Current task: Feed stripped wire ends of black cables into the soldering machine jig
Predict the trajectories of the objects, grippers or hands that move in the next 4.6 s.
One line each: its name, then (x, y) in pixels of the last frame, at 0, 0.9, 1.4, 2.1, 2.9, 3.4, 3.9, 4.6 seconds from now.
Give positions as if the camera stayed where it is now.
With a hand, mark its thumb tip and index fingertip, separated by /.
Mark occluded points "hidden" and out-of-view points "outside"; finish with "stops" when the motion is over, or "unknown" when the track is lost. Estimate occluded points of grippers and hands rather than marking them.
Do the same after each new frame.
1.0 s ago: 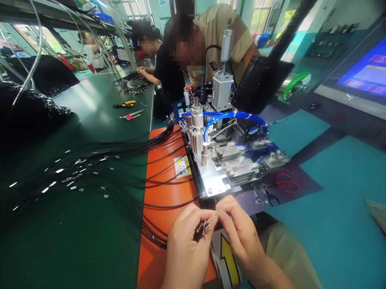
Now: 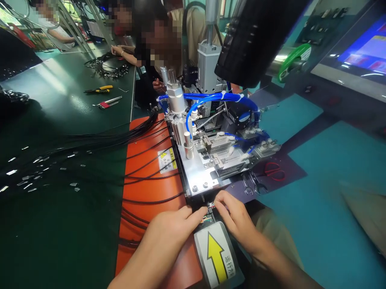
black cable with stripped wires: (140, 218) (138, 216) (138, 217) (137, 215) (138, 210) (145, 202) stops
left hand: (185, 221)/(208, 211) (185, 218)/(214, 205) (185, 217)/(215, 205) (182, 220)/(211, 204) (194, 215)/(215, 206) (179, 222)/(190, 221) (181, 220)/(190, 217) (178, 221)/(190, 217)

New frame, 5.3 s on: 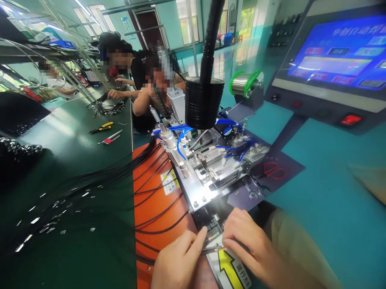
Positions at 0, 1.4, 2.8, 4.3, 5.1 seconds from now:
black cable with stripped wires: (148, 246) (154, 249) (150, 250) (152, 239) (155, 238)
left hand: (196, 248)/(207, 230) (214, 237)/(224, 237) (209, 228)/(212, 230) (203, 228)/(206, 229) (197, 234)/(216, 216)
right hand: (226, 238)/(227, 250) (221, 227)/(224, 241) (215, 232)/(215, 246) (225, 212)/(222, 222) (222, 212)/(223, 221)

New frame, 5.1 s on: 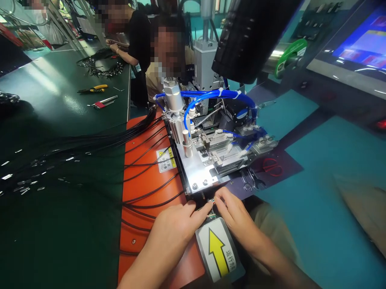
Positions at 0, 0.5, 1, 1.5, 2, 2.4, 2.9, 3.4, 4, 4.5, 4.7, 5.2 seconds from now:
black cable with stripped wires: (142, 214) (141, 214) (140, 212) (140, 212) (138, 212) (141, 204) (145, 193) stops
black cable with stripped wires: hidden hidden hidden hidden hidden (129, 225) (136, 242) stops
black cable with stripped wires: hidden hidden hidden hidden hidden (128, 232) (136, 246) (138, 248) (136, 248) stops
left hand: (188, 215)/(211, 201) (187, 213)/(213, 199) (191, 212)/(214, 201) (183, 219)/(190, 220) (181, 218)/(190, 218) (182, 216)/(193, 205) (205, 233)/(216, 213) (208, 220)/(211, 225) (207, 222)/(213, 216) (209, 216)/(211, 228) (208, 217)/(211, 230) (208, 219)/(211, 235)
right hand: (218, 198)/(217, 207) (217, 198)/(218, 206) (216, 200)/(219, 207) (215, 200)/(220, 207) (218, 194)/(220, 206) (220, 208)/(220, 218) (217, 217)/(223, 233) (219, 214)/(216, 224) (216, 212)/(219, 227) (217, 213)/(211, 217) (214, 210)/(212, 221) (213, 212)/(208, 221)

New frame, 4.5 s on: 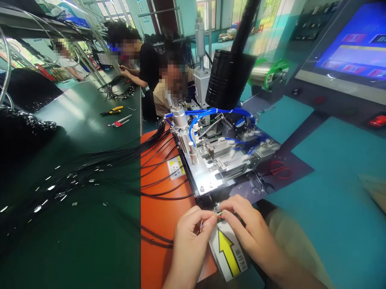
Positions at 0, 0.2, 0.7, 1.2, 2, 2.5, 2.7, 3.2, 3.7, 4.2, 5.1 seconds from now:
black cable with stripped wires: (157, 236) (157, 236) (157, 236) (158, 236) (156, 223) (156, 223) (156, 222) (155, 221) (152, 221) (149, 223) (160, 203)
black cable with stripped wires: (157, 244) (157, 244) (157, 243) (158, 242) (156, 237) (157, 232) (156, 230) (155, 232) (152, 228) (150, 229) hidden
left hand: (217, 215)/(220, 226) (216, 216)/(220, 228) (217, 218)/(220, 233) (214, 220)/(217, 230) (205, 216)/(211, 219) (198, 217)/(220, 204) (199, 217)/(222, 204) (200, 218)/(219, 206) (193, 220)/(202, 215) (196, 219)/(201, 220) unknown
right hand: (224, 212)/(219, 216) (221, 209)/(220, 220) (221, 211)/(216, 219) (221, 212)/(222, 225) (226, 202)/(223, 208) (225, 199)/(226, 209) (224, 199)/(225, 210) (223, 201)/(228, 208) (223, 202)/(228, 208) (226, 197)/(229, 207) unknown

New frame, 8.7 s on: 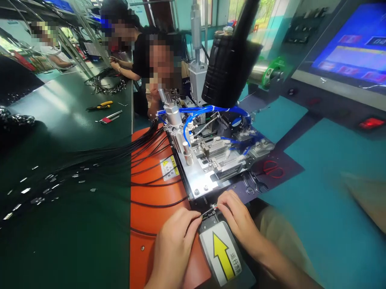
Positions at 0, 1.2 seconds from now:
left hand: (197, 217)/(202, 220) (193, 218)/(214, 206)

